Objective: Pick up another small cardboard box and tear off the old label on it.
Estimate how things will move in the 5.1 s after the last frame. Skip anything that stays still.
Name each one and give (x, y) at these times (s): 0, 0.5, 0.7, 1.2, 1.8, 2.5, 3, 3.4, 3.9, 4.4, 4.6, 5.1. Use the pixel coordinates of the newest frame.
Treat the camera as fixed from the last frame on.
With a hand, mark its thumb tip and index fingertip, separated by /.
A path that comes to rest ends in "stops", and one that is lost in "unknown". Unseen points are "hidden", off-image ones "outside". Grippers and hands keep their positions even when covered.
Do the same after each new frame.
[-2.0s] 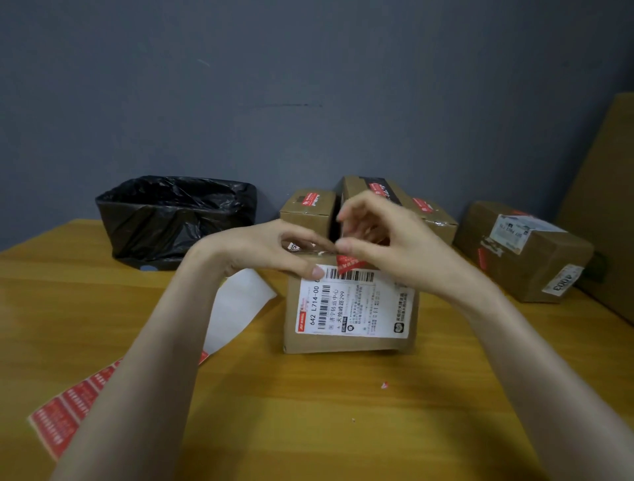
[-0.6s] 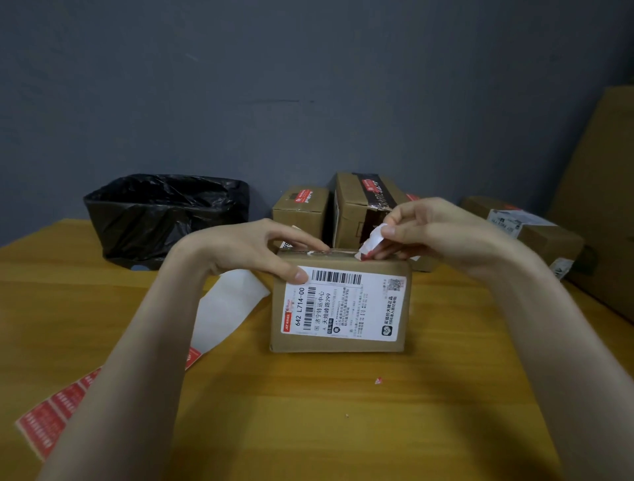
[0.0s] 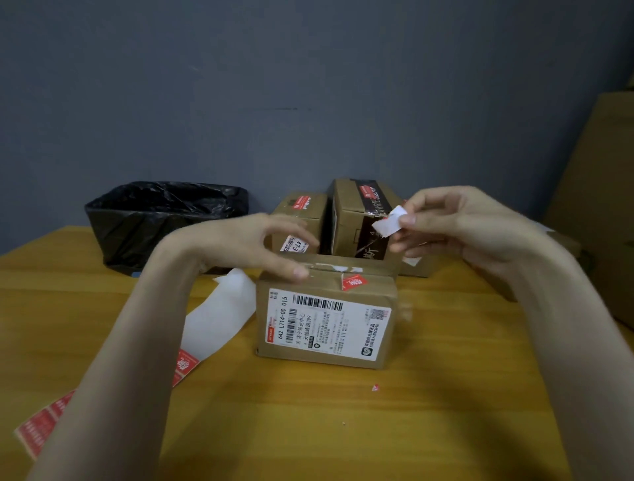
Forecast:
torn red and white label: (389, 222) (315, 212) (311, 217) (320, 229) (319, 231) (365, 223) (370, 211) (366, 214) (360, 232) (352, 230) (344, 229) (337, 227)
left hand: (321, 277)/(332, 247) (319, 224)/(313, 227) (320, 230)/(317, 259) (329, 237)/(321, 269) (327, 240)/(321, 270) (358, 214)/(361, 212) (351, 206)/(360, 204) (354, 216)/(357, 212) (365, 216)/(356, 206) (354, 222)/(354, 228) (346, 219)/(352, 225) (331, 220)/(345, 218)
right hand: (399, 226)/(396, 228) (385, 218)/(379, 232) (337, 249)/(357, 277) (335, 265)/(345, 285) (358, 260)/(365, 273) (358, 219)/(352, 226) (370, 202)/(362, 212) (363, 214)/(354, 215) (361, 218)/(356, 219) (356, 213)/(361, 212) (350, 220)/(348, 211) (348, 224)/(334, 204)

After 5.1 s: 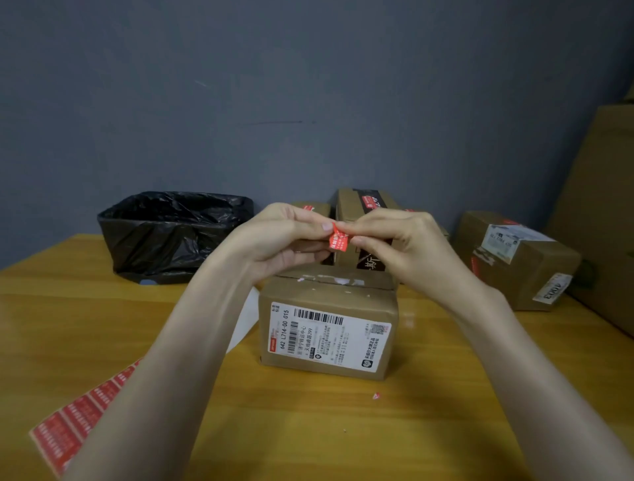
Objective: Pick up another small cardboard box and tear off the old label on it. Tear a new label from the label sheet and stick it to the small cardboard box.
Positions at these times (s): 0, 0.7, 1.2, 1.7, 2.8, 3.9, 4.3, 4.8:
sheet of red labels with white backing: (114, 387) (114, 387) (114, 387) (114, 387) (114, 387) (139, 393) (132, 323) (217, 267)
torn red and white label: (339, 238) (258, 207) (198, 196) (202, 218) hidden hidden hidden hidden
left hand: (333, 231)/(346, 229) (252, 199)/(261, 197) (189, 192)/(194, 193) (183, 210)/(190, 198) (301, 250)/(314, 241) (186, 384)/(174, 338) (195, 272)/(188, 263) (267, 218)/(264, 224)
right hand: (349, 236)/(336, 216) (261, 187)/(248, 188) (234, 196)/(229, 193) (228, 203)/(221, 201) (308, 245)/(299, 242) (303, 294)/(306, 242) (300, 266)/(300, 233) (291, 223)/(276, 221)

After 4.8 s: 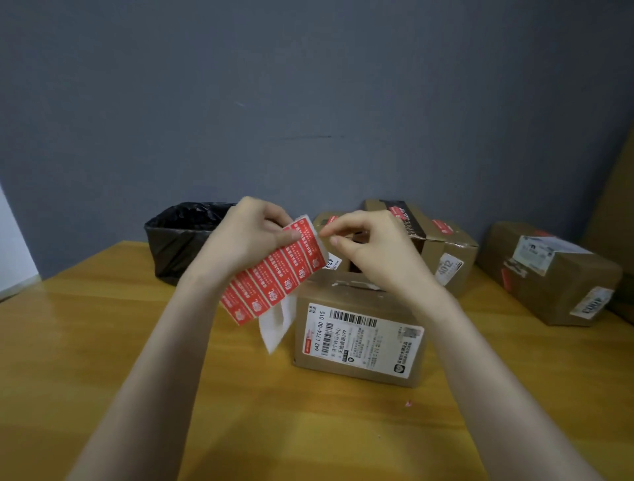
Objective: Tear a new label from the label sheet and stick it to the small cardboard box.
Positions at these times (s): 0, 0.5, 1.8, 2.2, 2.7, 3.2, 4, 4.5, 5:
sheet of red labels with white backing: (275, 273) (288, 266) (282, 272) (280, 274) (284, 271) (258, 261) (266, 344) stops
red rectangular seal label: (312, 244) (327, 254) (314, 260) (311, 260) (314, 257) (317, 233) (351, 241) (372, 246) (371, 240)
left hand: (305, 228)/(301, 234) (326, 228)/(325, 231) (321, 217)/(319, 231) (316, 222)/(317, 232) (317, 221)/(320, 231) (260, 224)/(267, 232) (285, 231)/(282, 242) (342, 243)/(345, 236) (347, 234)/(348, 232)
right hand: (327, 233)/(313, 231) (317, 224)/(317, 219) (319, 221)/(312, 222) (321, 226)/(309, 215) (329, 222)/(323, 218) (336, 228)/(340, 229) (369, 233)/(367, 230) (392, 242)/(394, 236) (395, 239)/(401, 242)

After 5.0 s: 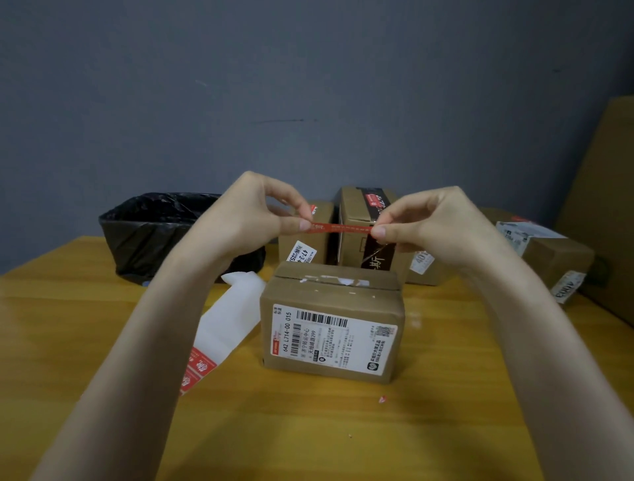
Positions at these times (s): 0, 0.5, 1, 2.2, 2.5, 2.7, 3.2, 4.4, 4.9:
red rectangular seal label: (340, 228) (336, 235) (336, 244) (337, 275) (335, 276) stops
left hand: (313, 222)/(315, 220) (309, 224)/(305, 207) (308, 234)/(305, 236) (313, 268)/(306, 248) (313, 268)/(305, 248) (312, 270)/(304, 249) (313, 269)/(305, 252) (336, 267)/(298, 264) (338, 266)/(309, 264)
right hand: (365, 227)/(371, 230) (363, 232)/(367, 233) (360, 239)/(365, 240) (353, 270)/(367, 261) (352, 271)/(364, 262) (350, 274)/(363, 261) (351, 274)/(364, 260) (329, 266)/(358, 263) (329, 269)/(359, 266)

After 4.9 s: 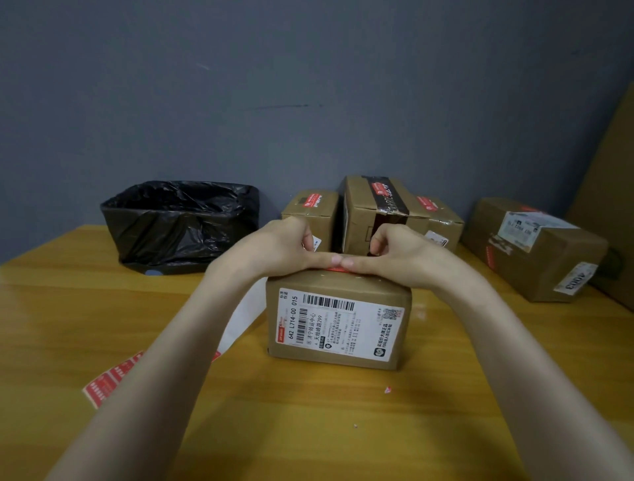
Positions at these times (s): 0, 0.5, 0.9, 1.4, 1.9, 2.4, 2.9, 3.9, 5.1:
small cardboard box with white shipping label: (339, 313) (339, 313) (339, 313) (343, 262) (336, 233) (354, 278) (347, 303) (341, 324) (335, 322)
red seal label with white print: hidden hidden hidden hidden hidden (360, 240) (360, 240) (351, 318) (349, 312)
left hand: (344, 255)/(314, 252) (311, 267)/(304, 253) (349, 321)/(361, 243) (305, 293)/(331, 215) (313, 281)/(330, 243) (312, 235)/(324, 231) (321, 305)/(312, 263) (328, 332)/(341, 263) (332, 324)/(336, 272)
right hand: (335, 258)/(366, 254) (367, 274)/(379, 253) (370, 247)/(378, 247) (422, 202)/(409, 215) (377, 294)/(372, 210) (395, 310)/(374, 220) (381, 317)/(366, 261) (344, 290)/(340, 287) (347, 305)/(343, 296)

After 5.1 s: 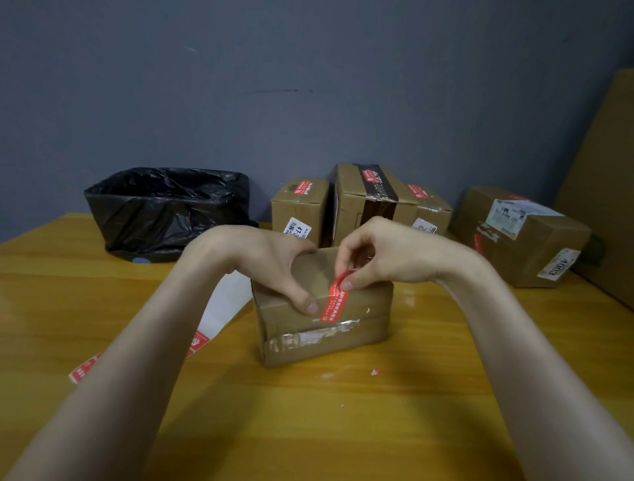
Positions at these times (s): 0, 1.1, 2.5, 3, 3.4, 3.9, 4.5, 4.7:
small cardboard box with white shipping label: (323, 307) (323, 294) (322, 302) stops
red seal label with white print: (337, 297) (341, 264) (326, 191) (325, 188) (328, 192) (336, 180) (335, 169) (339, 173)
left hand: (320, 309)/(325, 259) (320, 263)/(325, 253) (302, 194)/(312, 191) (322, 179)/(334, 180) (332, 180)/(330, 186) (339, 172)/(328, 170) (312, 144)/(309, 153) (315, 154)/(311, 163)
right hand: (334, 290)/(330, 282) (342, 267)/(354, 259) (337, 292)/(326, 189) (363, 208)/(323, 184) (366, 198)/(331, 192) (328, 185)/(323, 194) (346, 187)/(348, 184) (360, 175)/(358, 175)

